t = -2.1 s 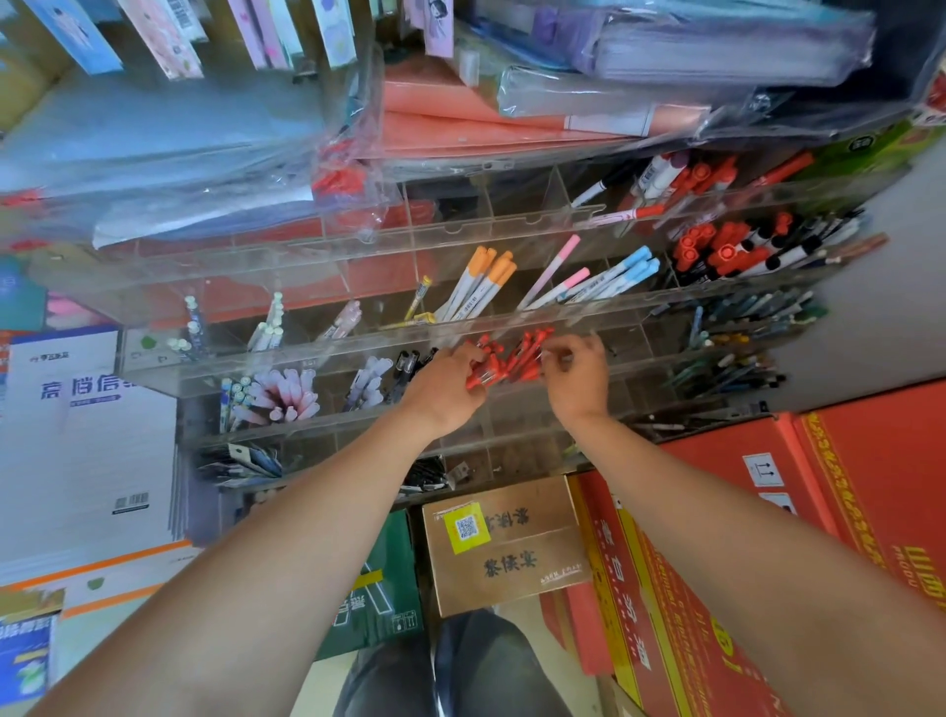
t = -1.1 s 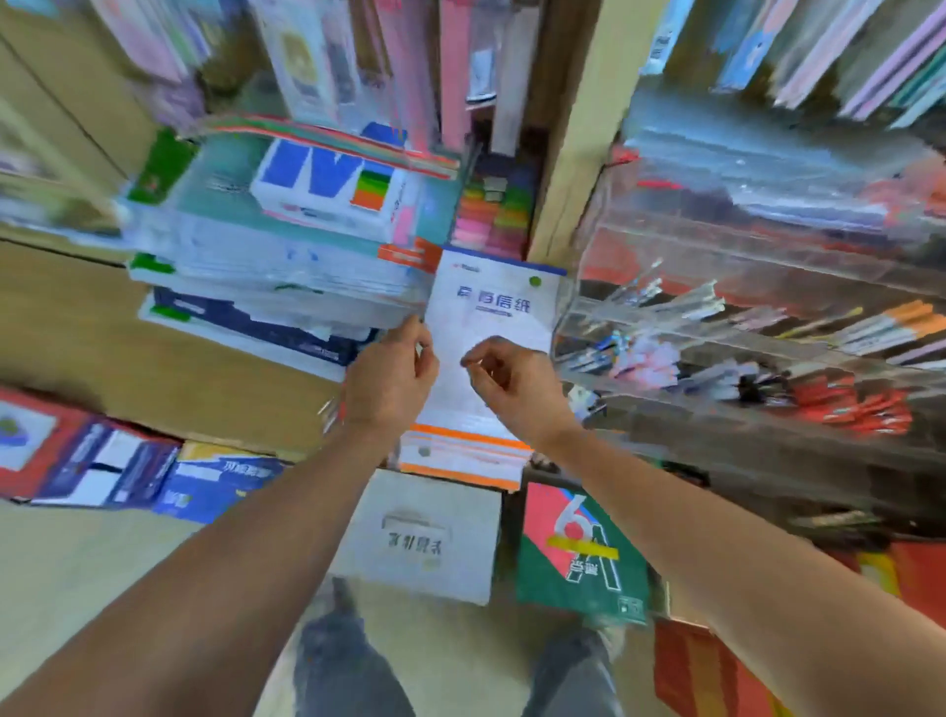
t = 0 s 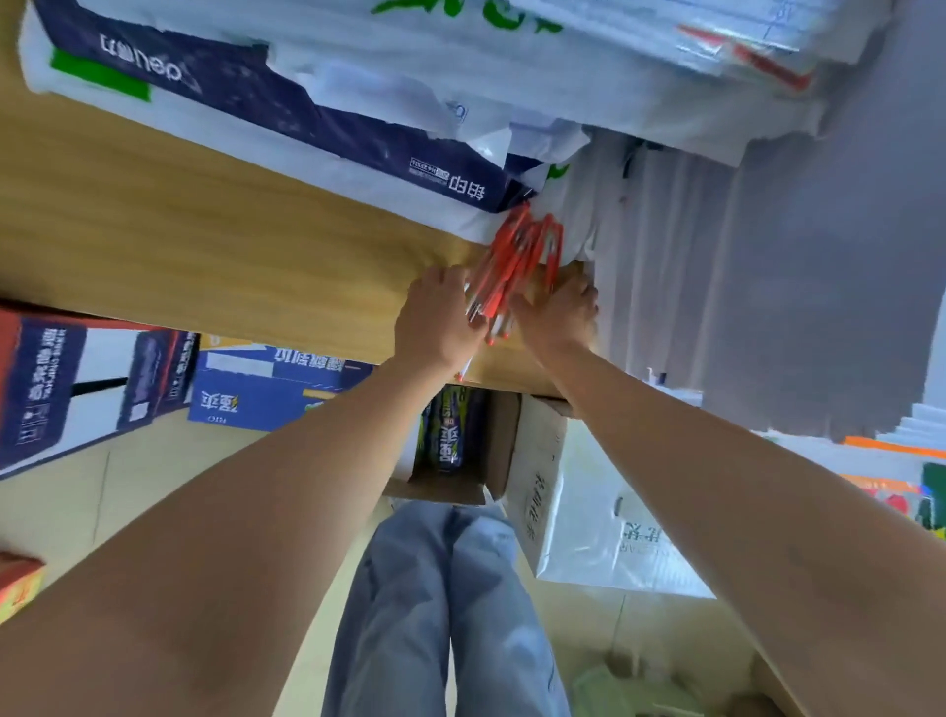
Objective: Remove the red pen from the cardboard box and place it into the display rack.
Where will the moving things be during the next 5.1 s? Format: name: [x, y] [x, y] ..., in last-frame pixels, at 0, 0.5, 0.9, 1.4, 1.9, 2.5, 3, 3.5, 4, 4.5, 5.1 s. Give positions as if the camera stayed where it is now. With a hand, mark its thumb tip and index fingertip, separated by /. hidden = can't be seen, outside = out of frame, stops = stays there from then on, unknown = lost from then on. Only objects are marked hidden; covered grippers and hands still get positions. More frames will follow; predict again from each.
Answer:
bunch of red pens: [498, 263] [495, 257] [483, 255] [457, 272] [430, 344] hidden hidden outside outside outside outside
bunch of red pens: [525, 275] [521, 273] [515, 281] [521, 292] [553, 274] outside hidden outside outside outside outside
left hand: [482, 315]/[468, 277] [494, 297]/[465, 285] [476, 296]/[450, 274] [449, 315]/[447, 318] [443, 362]/[456, 377] [706, 590]/[693, 608] outside outside outside outside outside
right hand: [515, 287]/[585, 263] [502, 282]/[514, 286] [496, 283]/[513, 291] [506, 291]/[506, 299] [531, 264]/[517, 279] outside outside outside outside outside outside

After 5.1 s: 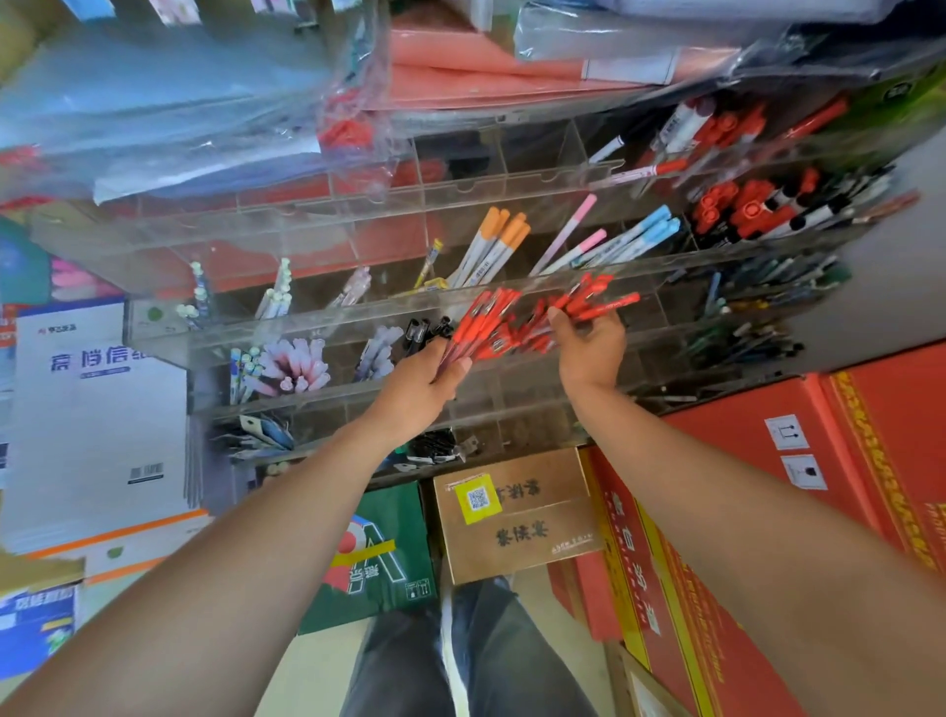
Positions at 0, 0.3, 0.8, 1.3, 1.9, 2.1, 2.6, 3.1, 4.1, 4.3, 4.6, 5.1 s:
bunch of red pens: [476, 328] [479, 325] [478, 330] [480, 332] [487, 322] [492, 320] [562, 333] [616, 309] [660, 299] [652, 294] [621, 303] [609, 312]
bunch of red pens: [579, 309] [574, 307] [556, 321] [538, 321] [539, 323] [573, 312] stops
left hand: [468, 358]/[465, 367] [471, 356]/[466, 368] [469, 361]/[466, 366] [473, 362]/[469, 365] [480, 354]/[482, 354] [482, 355]/[484, 349] [546, 361]/[550, 348] [511, 369]/[526, 335] [528, 343]/[551, 286] [532, 363]/[560, 304] [526, 361]/[561, 311] [533, 352]/[561, 307]
right hand: [550, 307]/[560, 306] [547, 306]/[553, 311] [527, 322]/[542, 328] [545, 317]/[563, 312] [539, 315]/[566, 278] [548, 313]/[563, 281] [545, 329]/[546, 332] [613, 291]/[614, 311] [661, 281]/[660, 291] [644, 270]/[648, 287] [591, 299]/[601, 313] [593, 303]/[615, 286]

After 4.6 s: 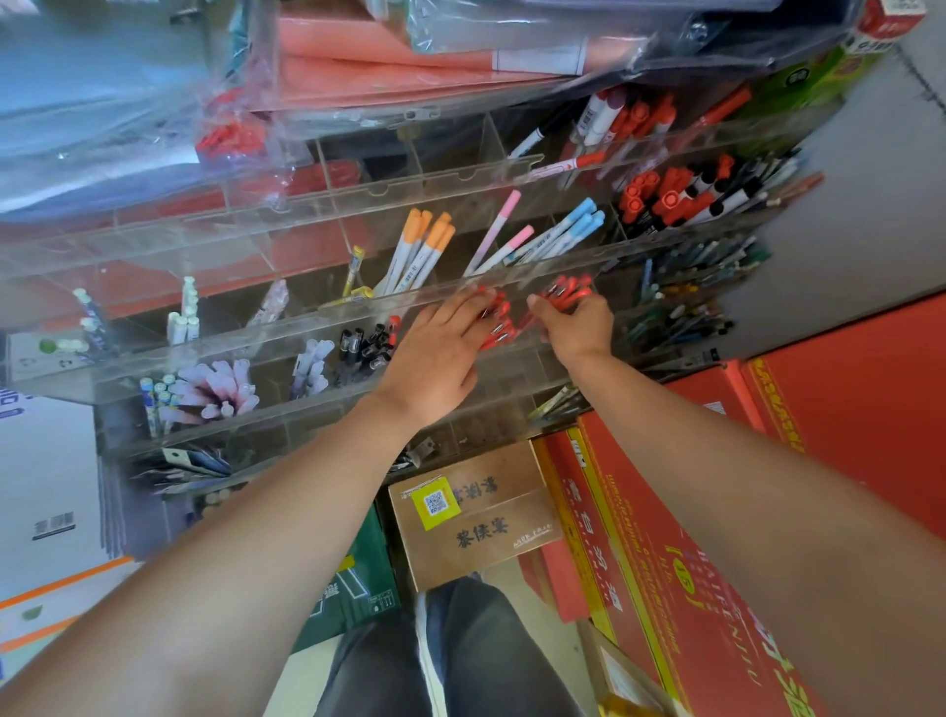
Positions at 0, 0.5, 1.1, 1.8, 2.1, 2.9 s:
bunch of red pens: [557, 297] [546, 307] [496, 320] [486, 326] [476, 324] [467, 327]
left hand: [466, 364]/[496, 311] [471, 355]/[496, 307] [437, 364]/[458, 321] [438, 361]/[459, 318] [435, 361]/[449, 305] [434, 371]/[443, 319]
right hand: [527, 295]/[539, 308] [529, 299]/[550, 280] [476, 305]/[480, 302] [478, 327]/[482, 325] [471, 326]/[480, 306] [470, 322]/[462, 306]

